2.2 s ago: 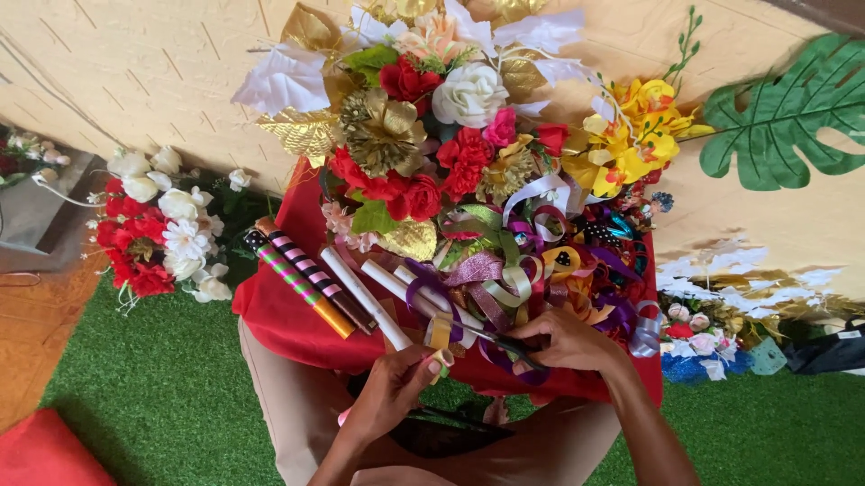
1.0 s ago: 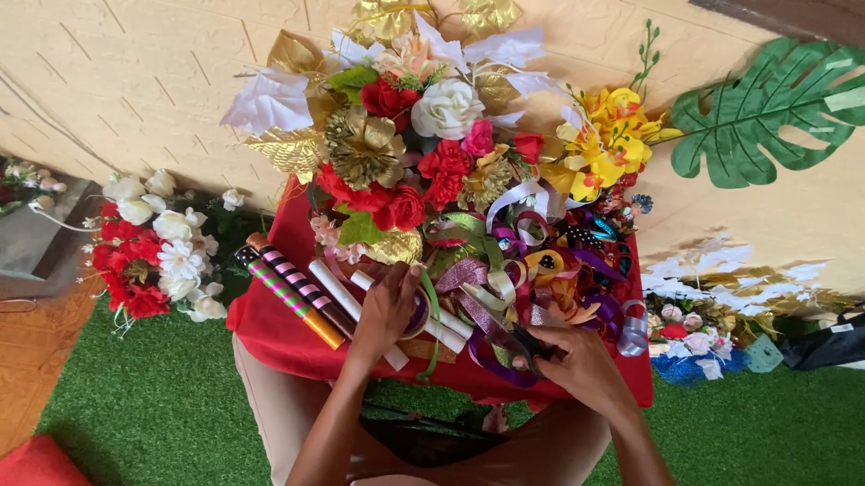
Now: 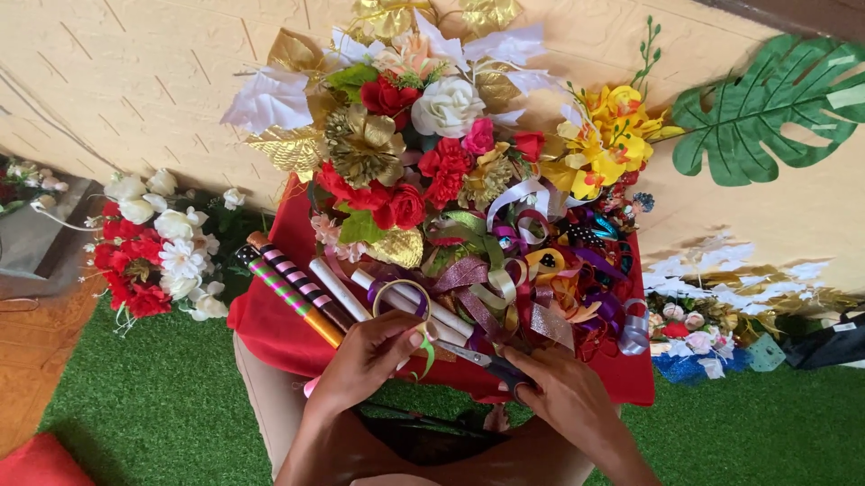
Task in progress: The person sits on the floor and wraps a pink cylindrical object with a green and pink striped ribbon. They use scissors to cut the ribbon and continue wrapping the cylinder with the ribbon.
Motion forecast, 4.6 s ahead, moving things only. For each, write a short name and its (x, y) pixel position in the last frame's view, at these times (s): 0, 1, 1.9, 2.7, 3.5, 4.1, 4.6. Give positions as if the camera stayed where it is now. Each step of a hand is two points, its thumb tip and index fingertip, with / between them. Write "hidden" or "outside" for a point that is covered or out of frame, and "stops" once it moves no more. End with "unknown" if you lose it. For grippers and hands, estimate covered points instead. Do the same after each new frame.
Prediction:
pink cylindrical tube: (335, 378) hidden hidden (385, 396) stops
green ribbon: (427, 354) (407, 356) (438, 373) (452, 364) (451, 366) (449, 370) (450, 379)
dark-handled scissors: (488, 363) (476, 347) hidden hidden hidden hidden hidden
left hand: (421, 336)/(433, 341) (402, 348)/(423, 346) (441, 349)/(440, 376) (448, 356)/(443, 381) (447, 357)/(433, 389) (448, 357)/(431, 382) (452, 358)/(430, 391)
right hand: (520, 389)/(506, 344) (461, 337)/(453, 327) (448, 393)/(444, 379) (453, 404)/(459, 398) (447, 400)/(453, 397) (480, 391)/(480, 396) (473, 385)/(473, 379)

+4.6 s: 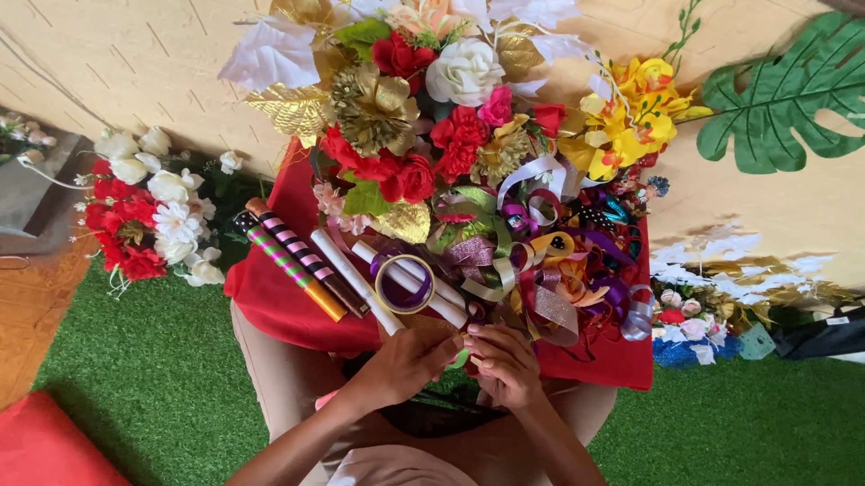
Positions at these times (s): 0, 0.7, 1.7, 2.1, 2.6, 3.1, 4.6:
left hand: (464, 338)/(439, 370) (465, 351)/(441, 374) (459, 352)/(449, 353) (461, 360)/(456, 347) (462, 367)/(458, 355) (462, 367)/(456, 355) (465, 357)/(453, 345)
right hand: (481, 365)/(483, 360) (467, 360)/(475, 356) (484, 355)/(486, 352) (488, 362)/(490, 363) (485, 357)/(488, 360) (479, 352)/(485, 356) (472, 347)/(478, 341)

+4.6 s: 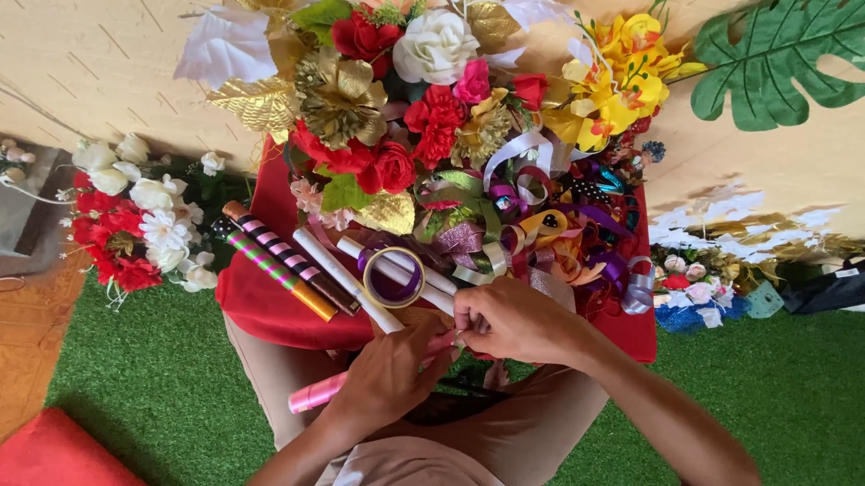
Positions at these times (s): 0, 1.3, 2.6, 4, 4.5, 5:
green ribbon: (458, 347) (456, 336) (473, 360) hidden (474, 354) hidden
left hand: (452, 352)/(441, 341) (451, 349)/(440, 338) (466, 370)/(457, 348) (466, 355)/(456, 332) (469, 364)/(462, 330) (468, 361)/(462, 328)
right hand: (460, 341)/(466, 335) (470, 345)/(464, 339) (473, 368)/(475, 367) (468, 338)/(474, 359) (477, 356)/(488, 373) (470, 344)/(479, 365)

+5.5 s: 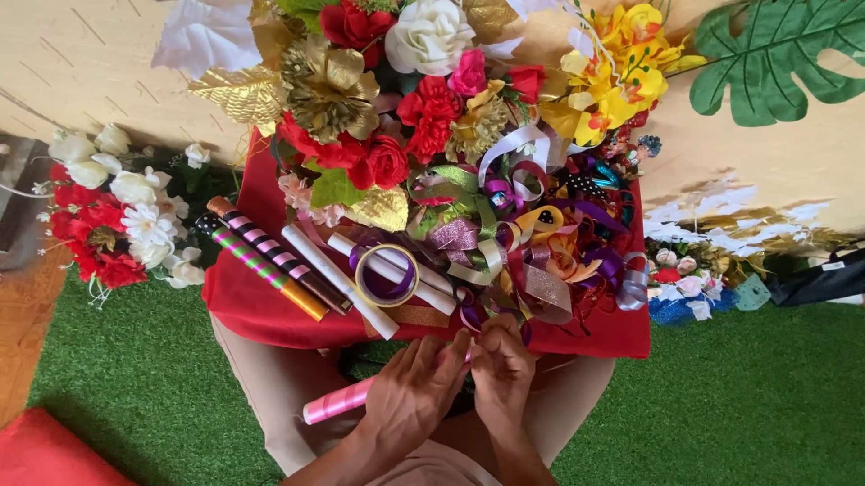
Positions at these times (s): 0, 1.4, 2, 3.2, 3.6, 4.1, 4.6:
pink cylindrical tube: (387, 383) (428, 367) (419, 395) (426, 377) (427, 390) (432, 380) (435, 382)
left hand: (467, 364)/(465, 335) (457, 350)/(457, 325) (449, 345)/(468, 331) (460, 363)/(449, 339) (461, 368)/(453, 343) (460, 372)/(456, 335) (459, 364)/(452, 346)
right hand: (471, 344)/(486, 368) (470, 356)/(469, 336) (464, 348)/(471, 333) (461, 347)/(473, 335) stops

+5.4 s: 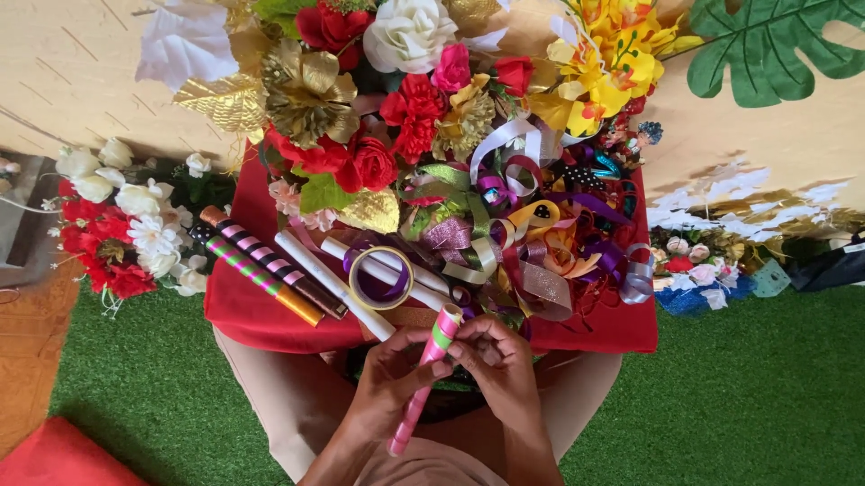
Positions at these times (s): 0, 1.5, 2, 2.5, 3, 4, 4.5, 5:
pink cylindrical tube: (424, 379) (425, 373) (424, 376) (426, 375) (428, 353) (431, 343) stops
green ribbon: (441, 339) (440, 338) (441, 337) (441, 339) (439, 323) stops
left hand: (448, 365)/(447, 341) (441, 365)/(444, 335) (447, 368)/(445, 339) (442, 363)/(446, 339) (445, 351)/(444, 322) (440, 342)/(439, 315) (443, 348)/(442, 319) (446, 351)/(443, 320)
right hand: (450, 349)/(457, 344) (450, 349)/(451, 348) (446, 352)/(452, 355) (449, 353)/(450, 355) (446, 335)/(448, 339) stops

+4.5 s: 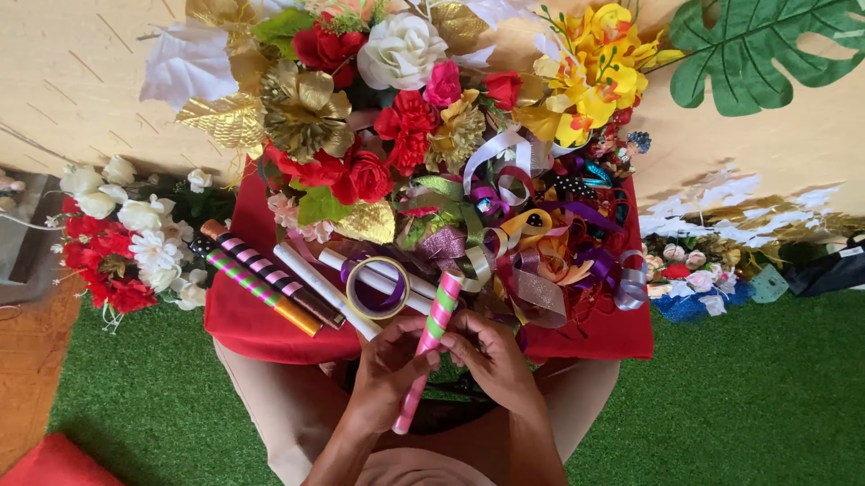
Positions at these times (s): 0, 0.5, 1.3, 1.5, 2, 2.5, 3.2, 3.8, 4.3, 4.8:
green ribbon: (435, 327) (435, 328) (433, 330) (435, 331) (437, 329) (438, 338) (438, 342) stops
left hand: (438, 354)/(436, 326) (441, 357)/(438, 327) (444, 359)/(436, 329) (442, 359)/(441, 329) (445, 368)/(439, 323) (443, 371)/(447, 333) (447, 369)/(458, 336) (447, 375)/(443, 331) (443, 370)/(447, 336) (444, 370)/(443, 330)
right hand: (443, 338)/(445, 348) (438, 340)/(440, 348) (438, 341)/(446, 352) (442, 346)/(439, 351) (447, 340)/(445, 350) (450, 352)/(452, 359) (449, 354)/(451, 360) stops

